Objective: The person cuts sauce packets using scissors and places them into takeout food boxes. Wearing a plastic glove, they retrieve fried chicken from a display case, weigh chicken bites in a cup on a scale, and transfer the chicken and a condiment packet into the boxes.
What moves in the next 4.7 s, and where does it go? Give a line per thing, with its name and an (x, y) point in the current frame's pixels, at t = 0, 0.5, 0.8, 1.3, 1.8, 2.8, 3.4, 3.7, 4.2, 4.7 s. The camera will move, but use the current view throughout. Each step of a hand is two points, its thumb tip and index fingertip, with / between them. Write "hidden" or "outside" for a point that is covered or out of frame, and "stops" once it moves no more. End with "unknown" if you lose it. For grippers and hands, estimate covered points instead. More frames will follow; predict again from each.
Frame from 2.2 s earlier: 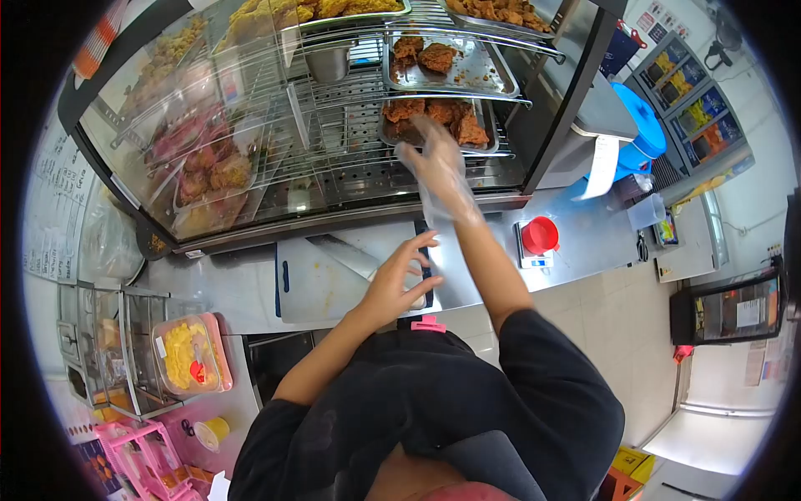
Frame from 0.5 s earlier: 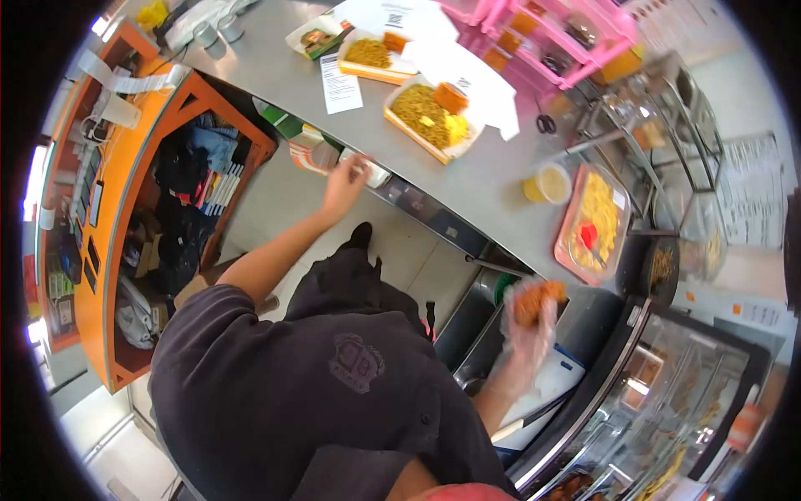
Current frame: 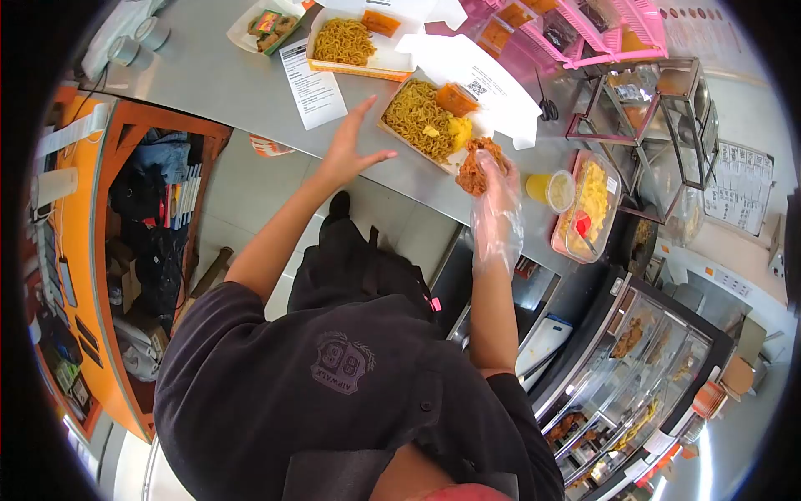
fried chicken piece: (481, 167) (455, 144) (449, 146) (469, 135) stops
sliding glass display door: (657, 341) (657, 341) (657, 341) (657, 341) (657, 341) (636, 386) (591, 441) (583, 447) (621, 445) (621, 445)
sliding glass display door: (663, 334) (663, 334) (663, 334) (663, 334) (663, 334) (663, 334) (663, 334) (633, 346) (620, 384) (586, 439)
left hand: (391, 153)/(373, 98) (397, 154)/(385, 103) (397, 153)/(385, 104) (397, 155)/(385, 105) (461, 252)/(467, 237) (590, 363)/(596, 361) (669, 316)/(675, 312) (670, 305)/(674, 299) (648, 354)/(651, 351) (615, 403)/(620, 403)
right hand: (487, 154)/(498, 151) (447, 131)/(476, 133) (445, 147)/(468, 133) (461, 151)/(466, 147) (534, 314)/(533, 317) (606, 421)/(608, 426) (549, 472)/(548, 474) (549, 482)/(546, 482) (510, 476)/(504, 475) (527, 456)/(525, 456)

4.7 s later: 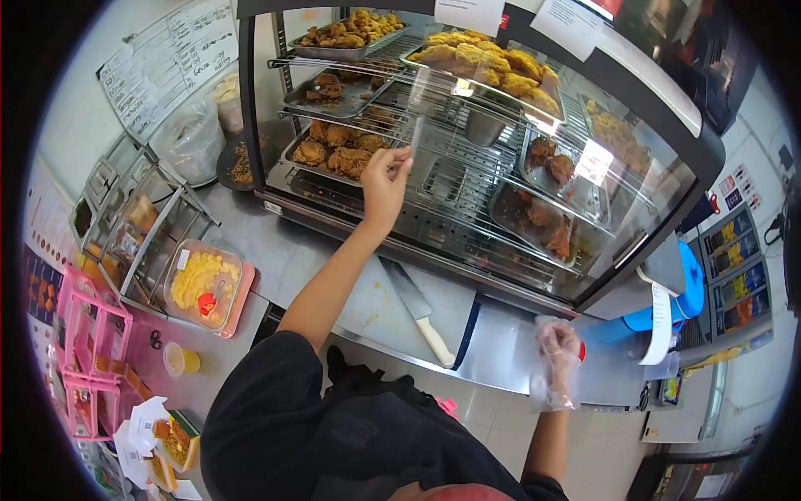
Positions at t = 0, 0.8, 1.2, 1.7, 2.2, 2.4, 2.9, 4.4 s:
sliding glass display door: (526, 182) (451, 113) stops
handful of chicken bites: (382, 23) (357, 27) (382, 25) (384, 20) (390, 19) (404, 24) (380, 116) (315, 31)
left hand: (410, 163)/(409, 149) (274, 305)/(280, 290) (256, 293)/(262, 280) (266, 294)/(272, 281) (271, 296)/(278, 284) (274, 295)/(281, 283) (323, 309)/(333, 301) (311, 294)/(320, 284)
right hand: (542, 329)/(545, 328) (330, 36)/(351, 17) (347, 23)/(362, 6) (355, 20)/(364, 1) outside outside (380, 98)/(350, 96) (300, 38)/(317, 20)

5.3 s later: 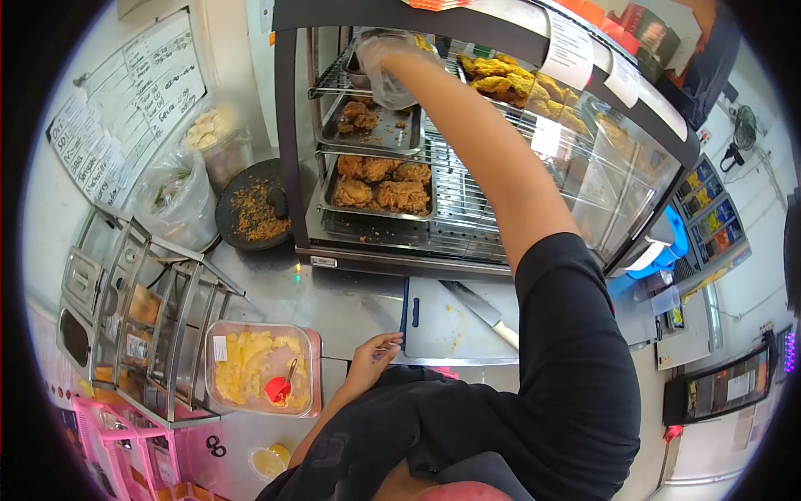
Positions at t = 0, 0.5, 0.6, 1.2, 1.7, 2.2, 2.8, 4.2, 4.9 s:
handful of chicken bites: (382, 50) (394, 48) (398, 45) (406, 50) (396, 52) (419, 50) (579, 262) (611, 306) (617, 307)
left hand: (398, 350)/(400, 336) (402, 351)/(404, 338) (402, 351)/(404, 338) (402, 347)/(404, 334) (402, 347)/(403, 333) (403, 347)/(405, 334) (483, 355)/(486, 348) (574, 342)/(572, 337) (577, 345)/(574, 341)
right hand: (375, 71)/(370, 56) (385, 26)/(396, 6) (386, 23)/(398, 2) (396, 28)/(413, 10) (378, 62)/(385, 46) (408, 61)/(426, 48) (595, 261)/(583, 254) (617, 302)/(615, 300) (629, 302)/(624, 302)

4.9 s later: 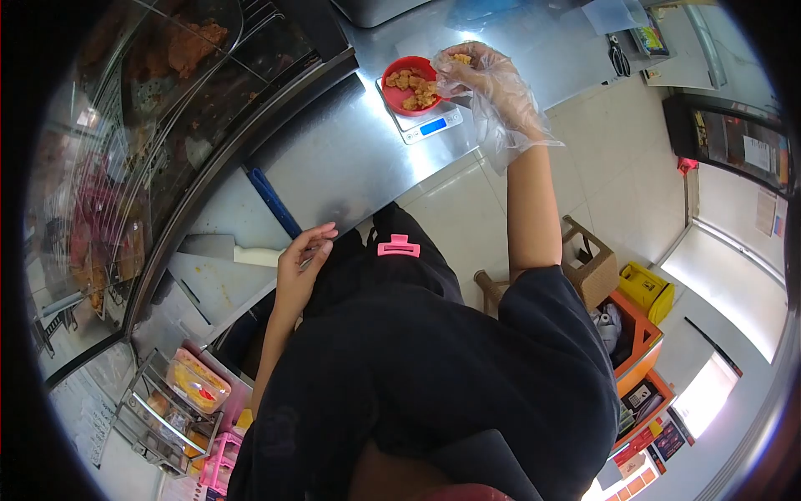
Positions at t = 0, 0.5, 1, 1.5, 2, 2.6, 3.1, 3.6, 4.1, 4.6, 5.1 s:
sliding glass display door: (182, 98) (182, 98) (182, 98) (182, 98) (182, 98) (182, 98) (182, 98) (182, 98) (182, 98) (182, 98) (112, 99)
right hand: (445, 66)/(446, 59) (440, 68)/(438, 61) (418, 80)/(426, 74) (402, 81)/(419, 72) (404, 85)/(418, 75) (414, 84)/(418, 77) (412, 79)/(414, 73) (408, 74)/(413, 74) (447, 68)/(451, 64) (476, 88)/(462, 75) (397, 84)/(396, 70)

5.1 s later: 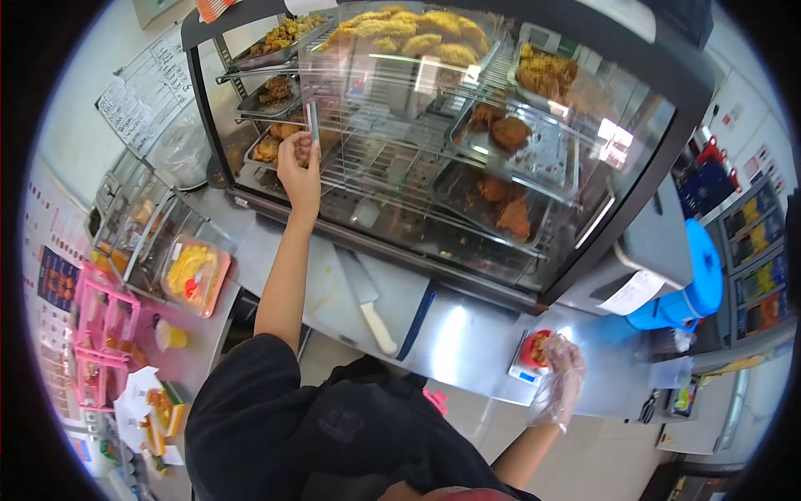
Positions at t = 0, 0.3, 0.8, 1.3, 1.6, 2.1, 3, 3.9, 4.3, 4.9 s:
sliding glass display door: (444, 144) (448, 137) (351, 130) (307, 126) (307, 125) (316, 122) stops
handful of chicken bites: (539, 349) (539, 349) (539, 349) (539, 349) (539, 349) (539, 349) (539, 349) (540, 351) (406, 364) (147, 435)
red measuring cup: (536, 349) (536, 349) (536, 349) (536, 349) (536, 349) (536, 349) (536, 349) (539, 350) (408, 360) (148, 432)
left hand: (316, 142)/(308, 136) (311, 137)/(303, 126) (254, 130)/(247, 121) (223, 126)/(220, 121) (219, 126)/(209, 121) (215, 127)/(193, 129) (497, 383)/(498, 362) (425, 409)/(417, 392) (288, 452)/(279, 441) (176, 470)/(171, 469)
right hand: (561, 347)/(561, 340) (526, 326)/(532, 319) (209, 358)/(231, 278) (53, 308)/(67, 223) (50, 329)/(63, 241) (526, 333)/(497, 325) (515, 402)/(522, 375) (556, 380)/(547, 383) (429, 406)/(427, 413) (148, 444)/(155, 448)

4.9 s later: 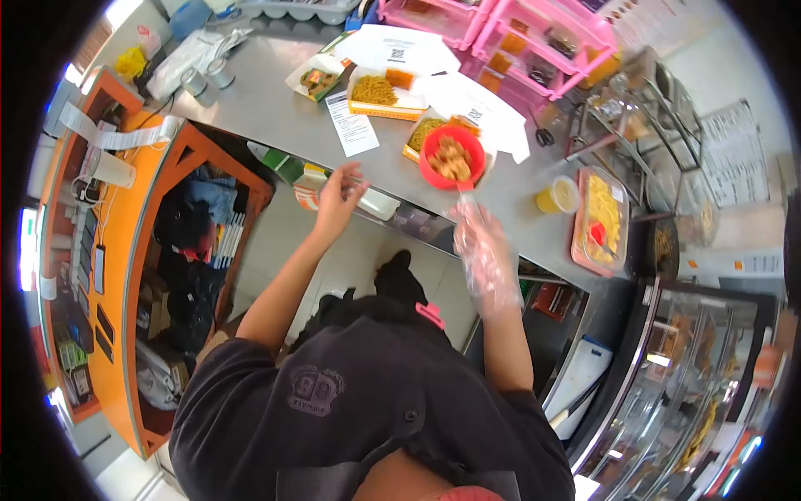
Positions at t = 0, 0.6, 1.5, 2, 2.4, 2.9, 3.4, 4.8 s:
handful of chicken bites: (451, 159) (401, 71) (393, 87) (396, 88) (388, 88) (388, 92) (389, 90) (393, 87)
red measuring cup: (452, 159) (401, 68) (394, 85) (398, 85) (388, 84) (389, 90) (390, 86) (394, 83)
left hand: (366, 185)/(359, 167) (353, 128)/(331, 86) (357, 113)/(359, 105) (349, 108)/(350, 103) (348, 104)/(348, 98) (348, 109)/(348, 92) (351, 135)/(338, 88) unknown
right hand: (472, 205)/(456, 210) (401, 82)/(392, 92) (394, 101)/(385, 108) (399, 100)/(389, 109) (389, 99)/(381, 108) (388, 106)/(379, 114) (386, 101)/(377, 108) (392, 96)/(381, 104)

